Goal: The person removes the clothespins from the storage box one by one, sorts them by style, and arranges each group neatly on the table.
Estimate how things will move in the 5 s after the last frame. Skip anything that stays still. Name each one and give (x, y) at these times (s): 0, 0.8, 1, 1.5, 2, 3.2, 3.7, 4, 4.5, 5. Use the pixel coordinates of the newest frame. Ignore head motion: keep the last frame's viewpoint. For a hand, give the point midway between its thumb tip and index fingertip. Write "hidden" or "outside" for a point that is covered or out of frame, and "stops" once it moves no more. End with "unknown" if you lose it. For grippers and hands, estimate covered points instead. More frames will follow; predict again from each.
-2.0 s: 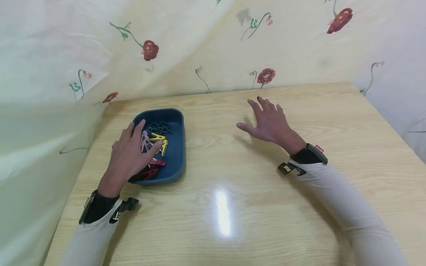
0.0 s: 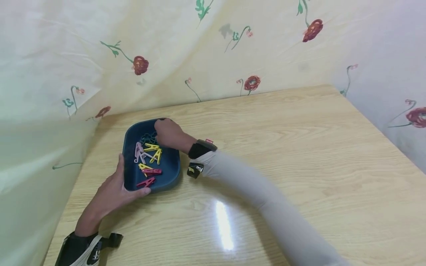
dark green clip: hidden hidden hidden (150, 141) (153, 130) (198, 120) stops
right hand: (165, 137) (162, 143) (162, 144) (163, 142) (167, 134) (211, 126) (211, 127) (212, 128) (212, 127) (209, 124)

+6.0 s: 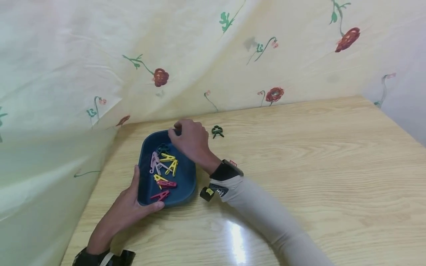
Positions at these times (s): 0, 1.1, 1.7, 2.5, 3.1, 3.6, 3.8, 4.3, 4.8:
dark green clip: (163, 149) (163, 149) hidden hidden hidden (174, 127) (178, 123) (199, 121) (226, 125)
right hand: (178, 129) (176, 138) (168, 145) (166, 151) (164, 143) (189, 133) (192, 131) (210, 125) (235, 129)

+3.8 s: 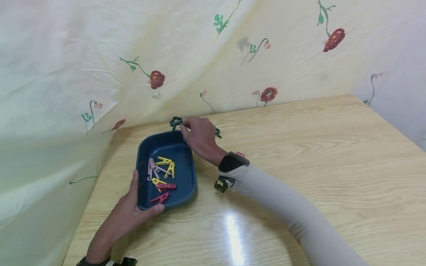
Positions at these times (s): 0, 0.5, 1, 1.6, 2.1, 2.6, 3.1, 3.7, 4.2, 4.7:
dark green clip: (176, 123) (196, 120) (222, 124) (236, 129) stops
right hand: (190, 129) (207, 124) (231, 128) (248, 133) (250, 135) (250, 137) (247, 133) (238, 126) (209, 130) (187, 135)

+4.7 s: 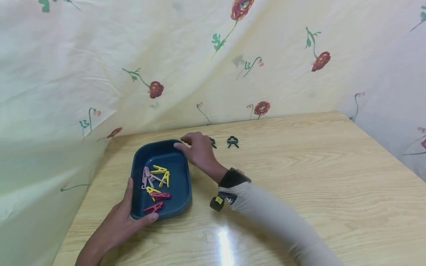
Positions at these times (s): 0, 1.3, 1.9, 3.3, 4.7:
pale pink clothespin: (145, 176) (144, 177) (143, 178) (149, 155) (196, 151)
right hand: (183, 143) (150, 173) (150, 172) (161, 156) (206, 149)

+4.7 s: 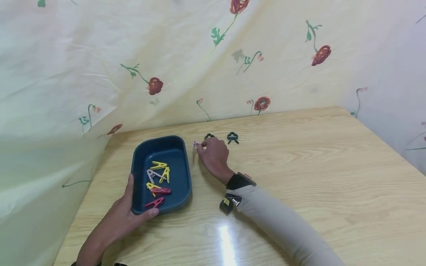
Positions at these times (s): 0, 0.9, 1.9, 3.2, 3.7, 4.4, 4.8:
pale pink clothespin: (196, 148) (209, 156) hidden (209, 154) stops
right hand: (206, 145) (220, 157) (214, 142) (163, 164) (167, 175) stops

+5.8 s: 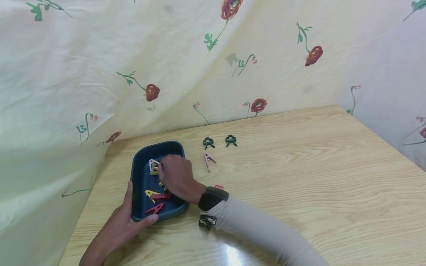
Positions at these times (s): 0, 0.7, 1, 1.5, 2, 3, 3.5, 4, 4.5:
dark blue plastic storage box: (160, 181) (160, 181) (160, 181) (160, 179) hidden hidden hidden (158, 183) (144, 182)
pale pink clothespin: (154, 165) (170, 146) (184, 140) (207, 137) (222, 144) (226, 152) stops
right hand: (168, 169) (184, 150) (198, 144) (218, 141) (233, 145) (241, 155) (233, 152) (218, 153) (200, 156)

